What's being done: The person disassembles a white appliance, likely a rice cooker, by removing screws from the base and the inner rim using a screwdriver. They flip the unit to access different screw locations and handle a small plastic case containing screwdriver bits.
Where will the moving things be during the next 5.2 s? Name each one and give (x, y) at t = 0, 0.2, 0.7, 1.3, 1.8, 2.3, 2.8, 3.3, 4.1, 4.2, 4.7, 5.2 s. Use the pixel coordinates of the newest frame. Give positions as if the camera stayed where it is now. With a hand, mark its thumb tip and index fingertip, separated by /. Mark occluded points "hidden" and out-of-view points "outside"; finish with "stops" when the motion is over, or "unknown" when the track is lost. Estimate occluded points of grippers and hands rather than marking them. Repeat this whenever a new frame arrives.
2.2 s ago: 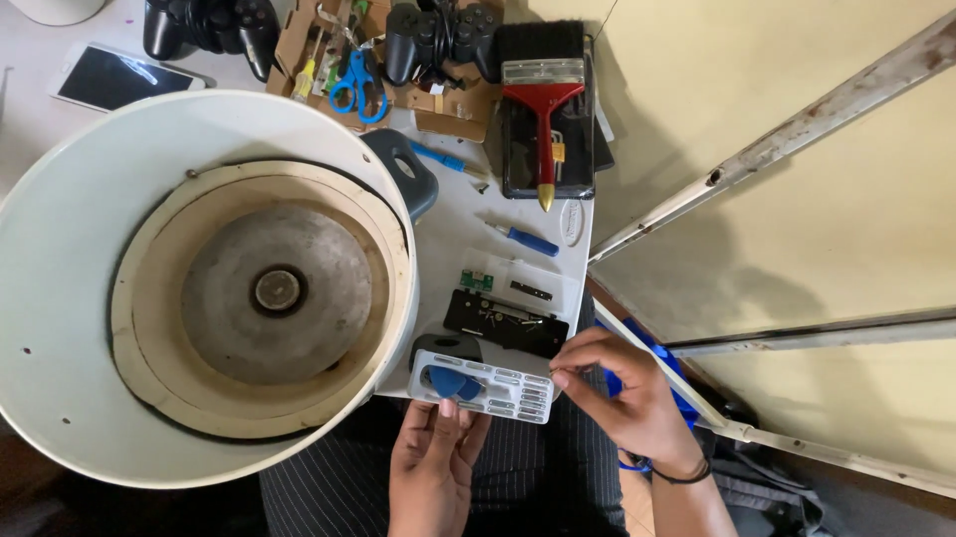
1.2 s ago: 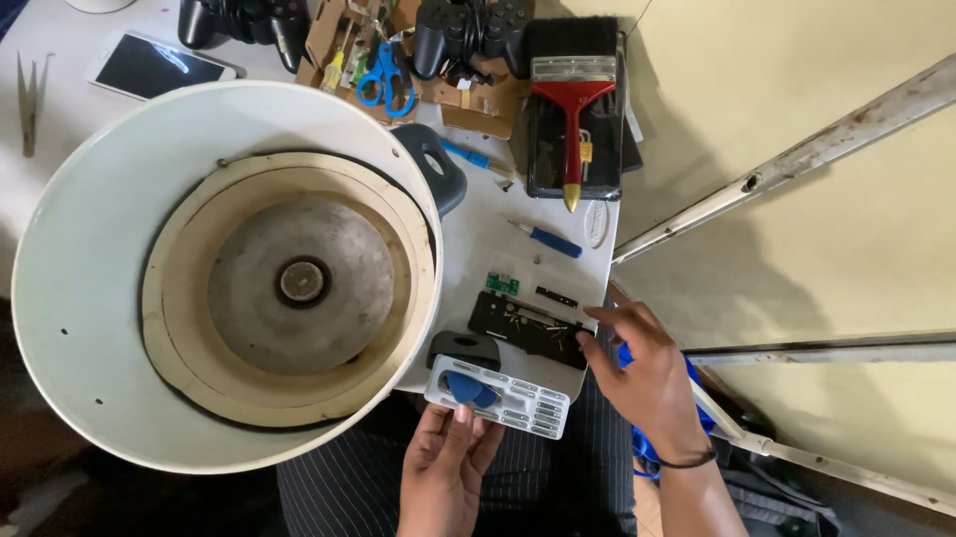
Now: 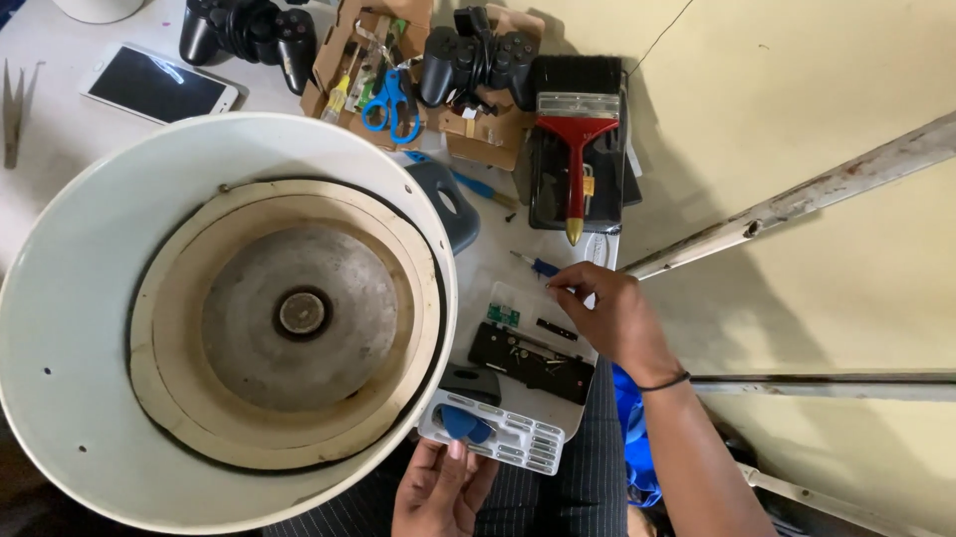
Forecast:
small metal screw: hidden hidden hidden hidden hidden hidden hidden (516, 348) (584, 397) (570, 354) (548, 282) (546, 281)
left hand: (454, 440)/(460, 414) (455, 441)/(460, 415) (453, 440)/(460, 417) (454, 441)/(461, 415) (456, 441)/(461, 416) (461, 444)/(467, 418) (463, 446)/(469, 430) stops
right hand: (557, 293)/(551, 284) (554, 284)/(552, 280) (562, 280)/(552, 272) (547, 277)/(537, 270) (545, 279)/(536, 263) (548, 283)/(541, 266) (560, 318)/(553, 308) (523, 348)/(520, 343) (589, 402)/(588, 373) (579, 366)/(579, 347) (558, 289)/(550, 283) (556, 288)/(549, 280)

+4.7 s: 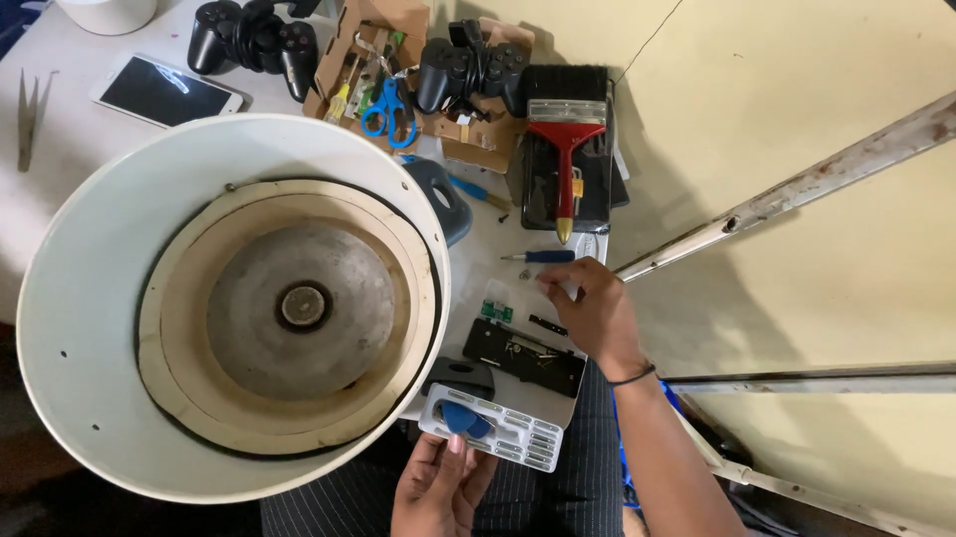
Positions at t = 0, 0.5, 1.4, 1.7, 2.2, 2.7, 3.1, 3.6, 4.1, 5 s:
white plastic screwdriver bit tray: (491, 427) (492, 426) (493, 432) (490, 431) (484, 437) (478, 440) (484, 442) (483, 443) (486, 451) (494, 453)
left hand: (456, 434)/(463, 417) (456, 432)/(465, 421) (455, 443)/(460, 414) (452, 440)/(459, 416) (444, 445)/(456, 419) (439, 450)/(450, 422) (445, 451)/(454, 421) (442, 454)/(450, 421) (460, 463)/(468, 426) (463, 458)/(470, 428)
right hand: (548, 285)/(540, 279) (545, 284)/(539, 276) (545, 282)/(542, 283) (530, 362)/(530, 361) (533, 374)/(522, 359) (562, 373)/(553, 352) (571, 375)/(563, 355) (573, 361)/(558, 343) (490, 476)/(480, 446) (502, 479)/(493, 442)

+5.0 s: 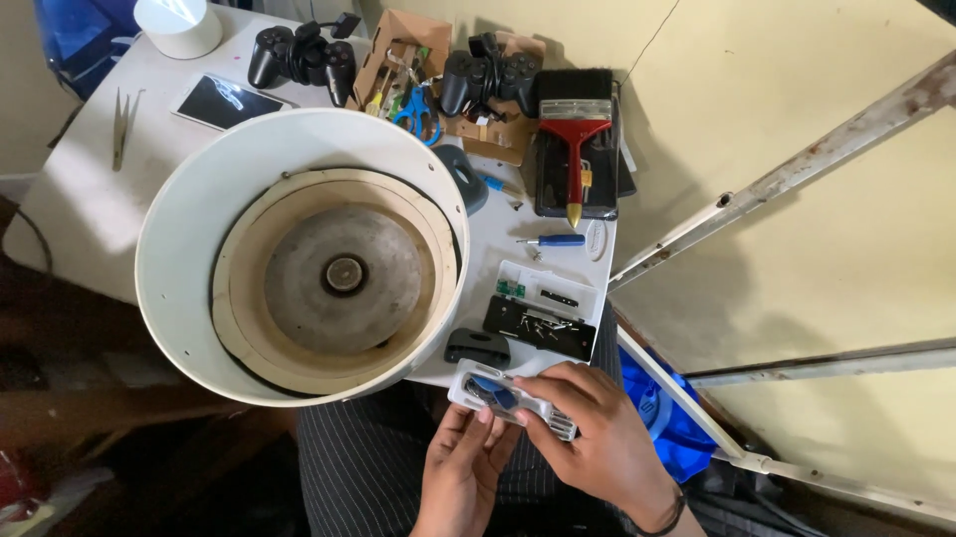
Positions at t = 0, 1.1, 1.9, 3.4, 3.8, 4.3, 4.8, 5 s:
black plastic case with clear lid: (541, 322) (536, 319) (537, 313) (545, 297) (549, 273) (548, 272) (540, 294) (539, 295)
right hand: (519, 413)/(511, 384) (557, 352)/(555, 339) (554, 354)/(559, 345) (568, 318)/(565, 309) (580, 271)/(568, 269) (579, 270)/(569, 264) (570, 335)/(568, 317) (568, 337)/(557, 326)

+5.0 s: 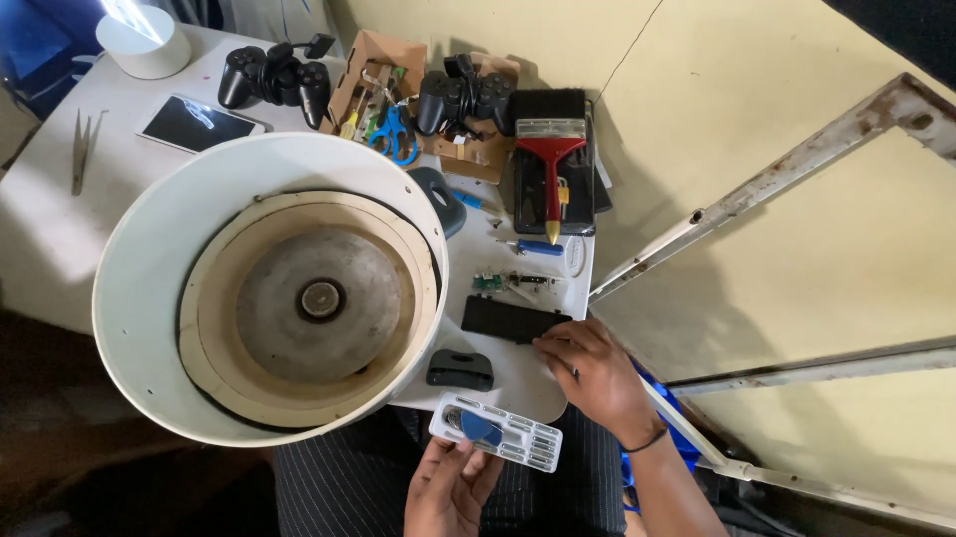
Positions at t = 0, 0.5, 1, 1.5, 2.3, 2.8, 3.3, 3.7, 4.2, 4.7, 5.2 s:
white plastic screwdriver bit tray: (496, 433) (494, 431) (500, 419) (541, 360) (514, 340) (512, 335) (512, 337) (525, 341) (531, 342) (531, 339) (528, 349)
black plastic case with clear lid: (517, 316) (519, 334) (512, 318) (512, 318) (512, 318) (512, 318) (512, 318) (528, 316) (538, 316) (536, 313) (533, 323)
left hand: (467, 436)/(465, 412) (464, 435)/(464, 409) (475, 429)/(476, 403) (501, 397)/(507, 372) (470, 451)/(503, 436) (463, 440)/(496, 426) (496, 414)/(491, 378) (518, 363)/(498, 311) (518, 363)/(510, 328) (515, 364)/(489, 320) (498, 357)/(482, 315)
right hand: (548, 356)/(536, 346) (550, 356)/(550, 331) (527, 451)/(524, 377) (558, 388)/(555, 341) (526, 367)/(527, 323) (530, 356)/(526, 322) (527, 371)/(532, 318) (559, 364)/(561, 323) (562, 365)/(570, 320) (591, 317)/(582, 294) (585, 314)/(575, 299)

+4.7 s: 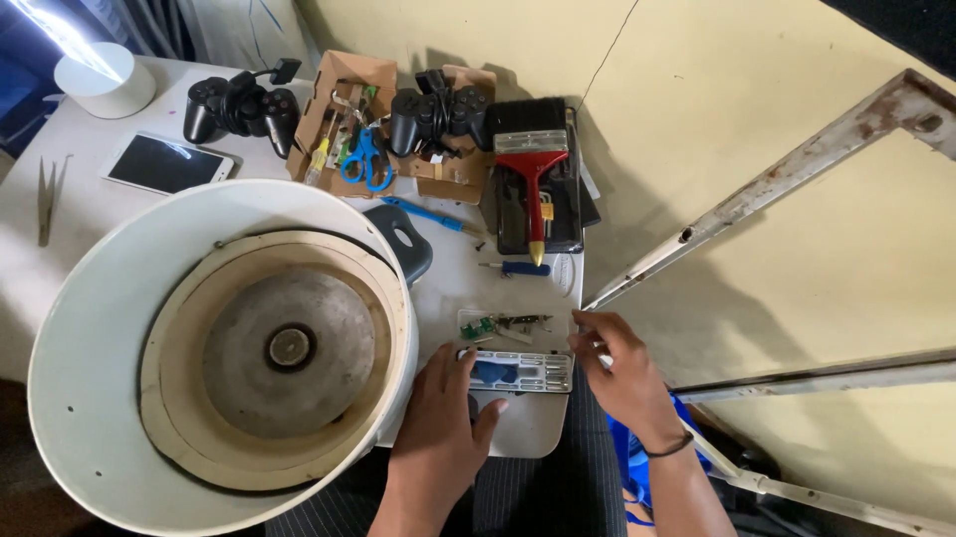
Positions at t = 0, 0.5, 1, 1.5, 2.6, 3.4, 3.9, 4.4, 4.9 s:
detached dark gray plastic cooker handle: (423, 424) (423, 424) (423, 424) (423, 424) (423, 424) (432, 414) (437, 422) (467, 521) (508, 535)
small metal screw: hidden hidden hidden hidden hidden hidden hidden (531, 411) outside
left hand: (500, 399)/(472, 352) (483, 391)/(465, 346) (486, 391)/(467, 349) (499, 446)/(472, 399) (359, 510)/(347, 521) (407, 444)/(403, 415) (421, 447)/(408, 414) outside/(435, 536) outside/(463, 536)
right hand: (580, 344)/(570, 319) (573, 340)/(563, 324) (575, 342)/(564, 332) (539, 405)/(564, 334) (533, 392)/(537, 346) (528, 331)/(523, 310) (507, 281)/(504, 277) (535, 427)/(530, 389) outside/(588, 533)

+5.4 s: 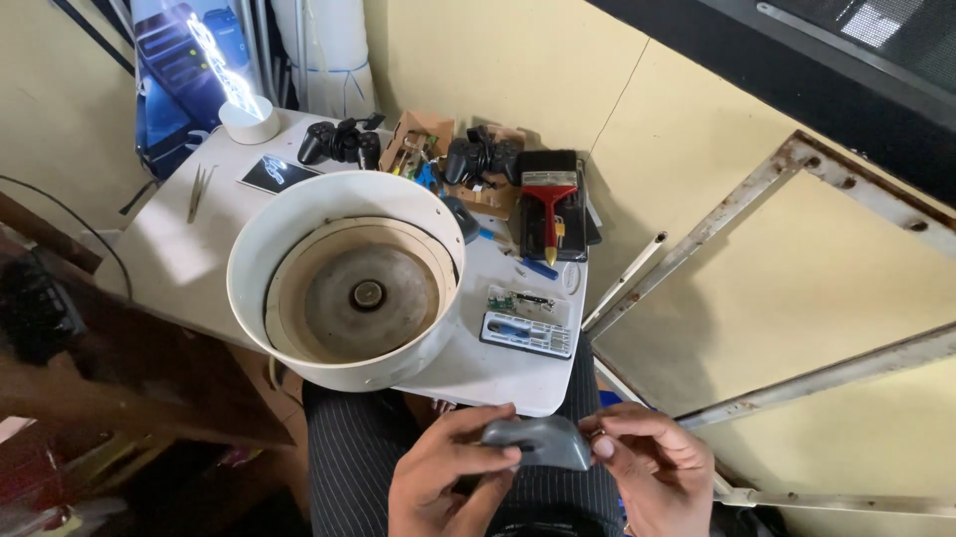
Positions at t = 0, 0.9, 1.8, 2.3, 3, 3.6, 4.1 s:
detached dark gray plastic cooker handle: (538, 443) (530, 532) (536, 458) (537, 451) (542, 450) (529, 428) (523, 456)
small metal screw: (596, 434) (598, 532) (610, 451) (574, 460) (580, 454) (617, 467) (570, 455)
left hand: (523, 466)/(518, 457) outside (505, 480)/(489, 427) (523, 490)/(520, 471) (528, 490)/(526, 479) (498, 457)/(488, 413) (479, 443)/(497, 404)
right hand: (599, 446)/(603, 427) outside/(607, 525) (615, 463)/(620, 443) (567, 470)/(592, 487) (572, 466)/(587, 456) (612, 475)/(627, 476) (582, 451)/(575, 441)

